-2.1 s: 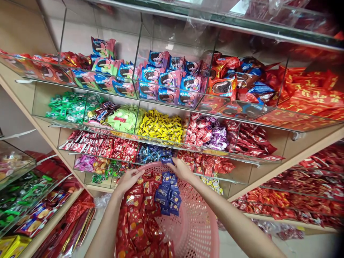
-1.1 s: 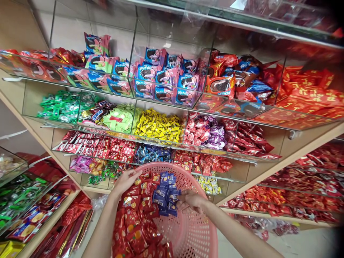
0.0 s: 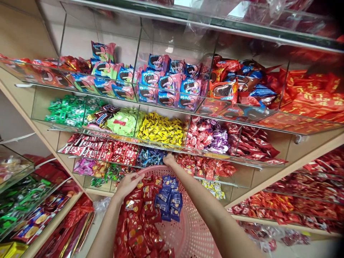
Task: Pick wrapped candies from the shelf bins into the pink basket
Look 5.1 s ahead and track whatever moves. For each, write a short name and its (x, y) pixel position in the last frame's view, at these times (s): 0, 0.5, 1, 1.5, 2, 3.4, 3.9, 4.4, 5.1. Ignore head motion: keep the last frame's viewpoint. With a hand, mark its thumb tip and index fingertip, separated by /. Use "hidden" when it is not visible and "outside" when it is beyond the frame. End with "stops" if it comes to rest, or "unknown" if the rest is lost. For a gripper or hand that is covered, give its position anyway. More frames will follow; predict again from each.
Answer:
blue wrapped candy: hidden (164, 155) (175, 186) (177, 191) (175, 193) hidden hidden hidden hidden
right hand: (164, 157)/(166, 156) (163, 156)/(164, 153) (177, 186)/(172, 183) (177, 193)/(176, 188) (179, 195)/(172, 191) (157, 151)/(158, 148) (157, 148)/(160, 143) (159, 148)/(160, 148) (177, 176)/(178, 185)

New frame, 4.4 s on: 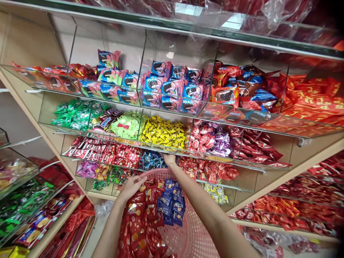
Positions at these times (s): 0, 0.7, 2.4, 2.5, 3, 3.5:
blue wrapped candy: hidden hidden (162, 156) (163, 155) (166, 158) (173, 189)
right hand: (162, 151)/(162, 151) (180, 179)/(181, 189) (159, 159)/(164, 156) (160, 159)/(164, 157) (164, 158)/(167, 154) (172, 195)/(170, 181)

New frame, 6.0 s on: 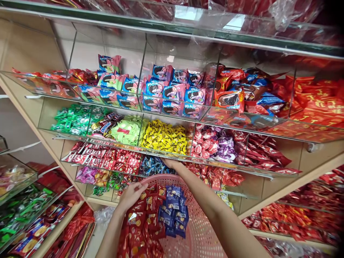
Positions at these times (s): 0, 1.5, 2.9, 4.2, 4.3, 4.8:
pink plastic basket: (170, 225) (172, 226) (172, 233) stops
right hand: (159, 159)/(158, 155) (163, 162)/(161, 158) (168, 181)/(168, 169) (169, 170)/(169, 168) (169, 167)/(168, 165) (168, 167)/(167, 162)

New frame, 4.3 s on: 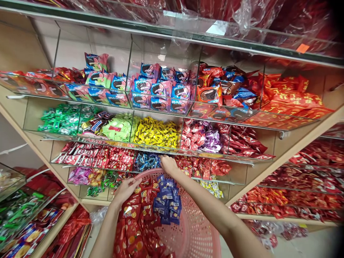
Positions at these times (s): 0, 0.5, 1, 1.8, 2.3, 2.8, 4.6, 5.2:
blue wrapped candy: hidden hidden hidden hidden (168, 162) (170, 182) hidden hidden
right hand: (162, 162)/(161, 160) (161, 162)/(160, 157) (171, 174)/(169, 174) (168, 166)/(168, 166) (170, 161)/(170, 161) (172, 196)/(170, 198) (162, 164)/(162, 159) (160, 169)/(160, 161)

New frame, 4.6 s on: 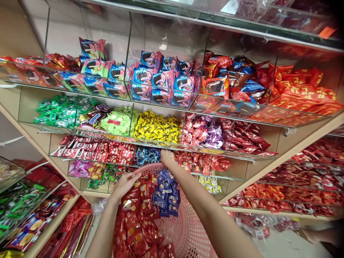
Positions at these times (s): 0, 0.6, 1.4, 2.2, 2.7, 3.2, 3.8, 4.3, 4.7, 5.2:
pink plastic basket: (164, 217) (164, 220) (164, 220) (164, 219) (165, 219) (164, 219) (163, 221) (163, 217) (163, 218) (162, 211)
blue wrapped candy: hidden (161, 160) (183, 188) (182, 197) hidden hidden hidden hidden hidden hidden
right hand: (162, 159)/(162, 154) (160, 164)/(159, 156) (190, 190)/(185, 186) (186, 181)/(180, 175) unknown

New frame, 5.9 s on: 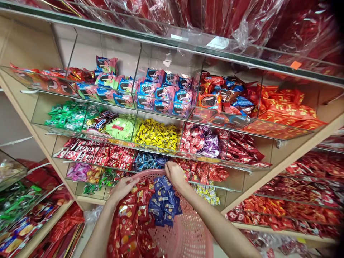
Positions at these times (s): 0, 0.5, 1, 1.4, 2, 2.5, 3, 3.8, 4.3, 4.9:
blue wrapped candy: hidden hidden hidden hidden hidden (161, 160) (182, 188) (177, 193) hidden hidden
right hand: (167, 166)/(167, 168) (189, 192)/(190, 196) (183, 191)/(183, 192) (165, 164)/(161, 164) (160, 159)/(156, 157) (163, 165)/(161, 162) (181, 187)/(181, 190) (181, 192)/(180, 191) (178, 179)/(179, 180) (159, 159)/(158, 154)

